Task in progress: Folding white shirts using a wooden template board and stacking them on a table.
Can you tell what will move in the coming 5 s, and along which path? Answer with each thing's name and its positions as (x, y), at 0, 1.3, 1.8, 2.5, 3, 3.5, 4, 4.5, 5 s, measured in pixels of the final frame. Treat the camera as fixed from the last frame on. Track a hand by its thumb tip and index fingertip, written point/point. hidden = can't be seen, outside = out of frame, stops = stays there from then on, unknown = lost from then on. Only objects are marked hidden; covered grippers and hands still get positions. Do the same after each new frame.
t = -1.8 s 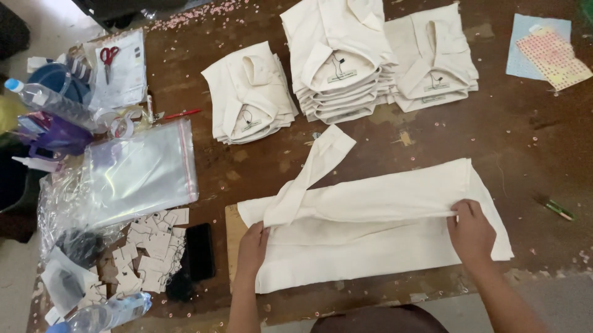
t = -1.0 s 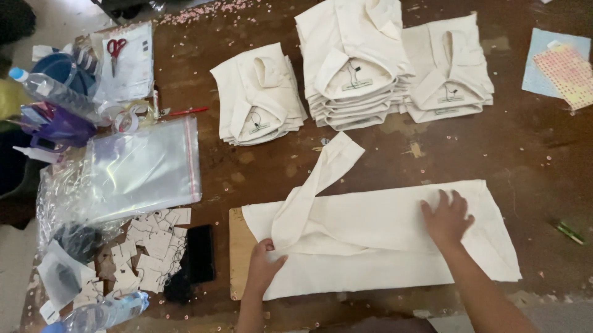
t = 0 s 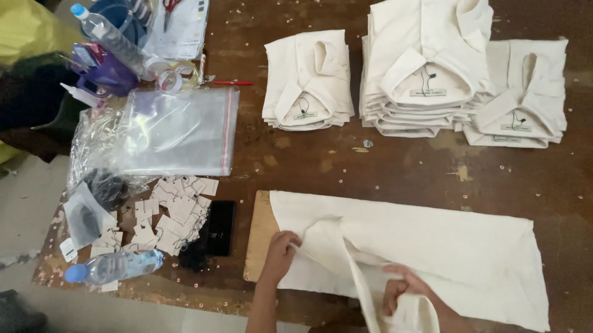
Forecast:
white collared shirt: (403, 254) (396, 261) (399, 263) (414, 263) (419, 267) (407, 262) (379, 261) stops
left hand: (289, 248)/(299, 243) (291, 262)/(285, 241) (317, 265)/(316, 248) (409, 267)/(384, 247) (505, 302)/(513, 284) outside/(527, 310) (474, 320)/(466, 309) (454, 332)/(448, 328) outside/(465, 316)
right hand: (393, 298)/(387, 276) (319, 258)/(327, 240) (340, 254)/(339, 238) (514, 255)/(528, 232) (527, 265)/(527, 240) (520, 251)/(519, 229) (475, 237)/(471, 236) (501, 279)/(484, 270) (478, 273)/(463, 269)

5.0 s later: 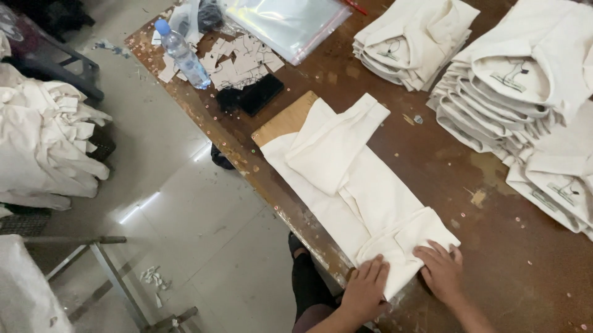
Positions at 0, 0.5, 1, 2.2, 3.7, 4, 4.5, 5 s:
white collared shirt: (357, 194) (301, 131) (275, 101) (299, 144) (324, 157) (315, 152) (276, 110) (272, 83)
wooden template board: (285, 120) (285, 120) (285, 120) (356, 219) (466, 259) (437, 191) stops
left hand: (394, 302)/(388, 264) (301, 172)/(311, 174) (256, 136)/(254, 146) (273, 183)/(273, 185) (307, 200)/(305, 204) (299, 195)/(294, 205) (258, 150)/(254, 163) (233, 57)/(228, 52)
right hand: (423, 265)/(414, 254) (330, 141)/(335, 145) (294, 96)/(292, 87) (334, 161)/(338, 144) (435, 261)/(452, 252) (365, 199)/(381, 181) (280, 161)/(284, 144) (278, 143)/(281, 124)

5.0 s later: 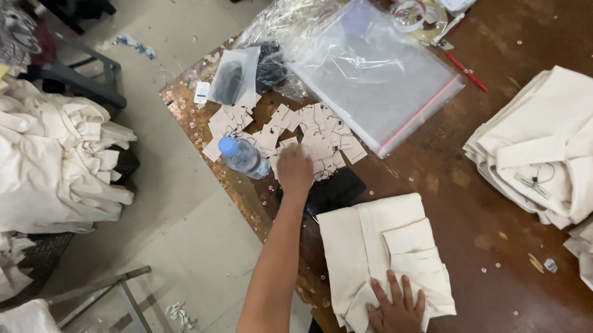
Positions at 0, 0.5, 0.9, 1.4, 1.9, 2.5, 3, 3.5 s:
white collared shirt: (385, 261) (385, 262) (386, 267) (390, 299) outside (382, 316) (401, 317) outside
paper hang tag with string: hidden hidden (293, 163) (333, 239) outside outside outside outside
left hand: (307, 160)/(299, 148) (297, 170)/(295, 165) (301, 186)/(300, 165) (337, 254)/(349, 239) outside outside outside outside
right hand: (368, 304)/(374, 280) (368, 304)/(374, 280) (369, 306)/(375, 283) (369, 318)/(375, 291) outside outside outside outside

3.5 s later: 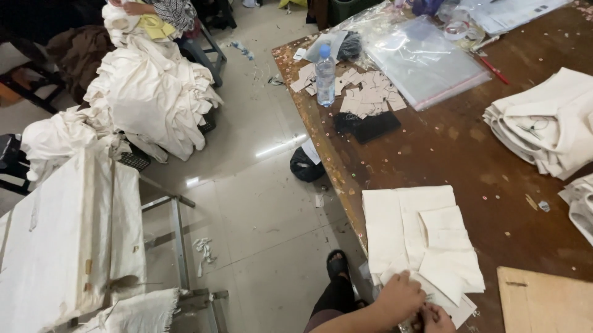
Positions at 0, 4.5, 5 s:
white collared shirt: (420, 242) (426, 252) (427, 256)
left hand: (416, 302)/(417, 296) (433, 303)/(431, 297) (432, 308)/(435, 300)

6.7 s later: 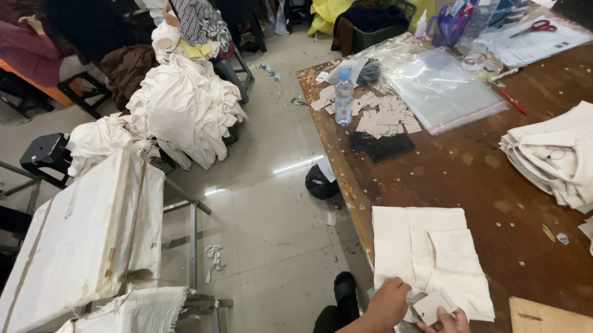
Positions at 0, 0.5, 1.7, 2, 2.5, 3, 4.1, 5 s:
white collared shirt: (429, 262) (432, 265) (430, 263) (428, 260) (429, 263) (432, 268) (429, 231) (436, 210)
left hand: (398, 299)/(405, 293) (408, 290)/(413, 286) (407, 309)/(409, 293) (414, 314)/(418, 288) (419, 325)/(418, 290) (411, 327)/(416, 293) (406, 263)/(414, 247) (417, 201)/(399, 199)
right hand: (441, 309)/(443, 307) (428, 319)/(433, 309) (449, 311)/(441, 308) (424, 294)/(427, 274) (417, 298)/(427, 281) (415, 306)/(426, 286) (433, 265)/(433, 248) (464, 223)/(467, 232)

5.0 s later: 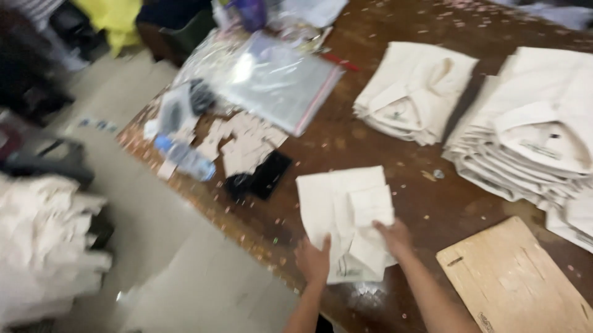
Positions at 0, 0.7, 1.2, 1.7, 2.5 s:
white collared shirt: (347, 222) outside (590, 98) hidden hidden
left hand: (327, 235)/(310, 238) outside/(550, 43) (454, 184)/(446, 165) (362, 309)/(360, 287) outside
right hand: (375, 222)/(380, 223) outside (524, 230)/(546, 224) (367, 293)/(365, 284) outside

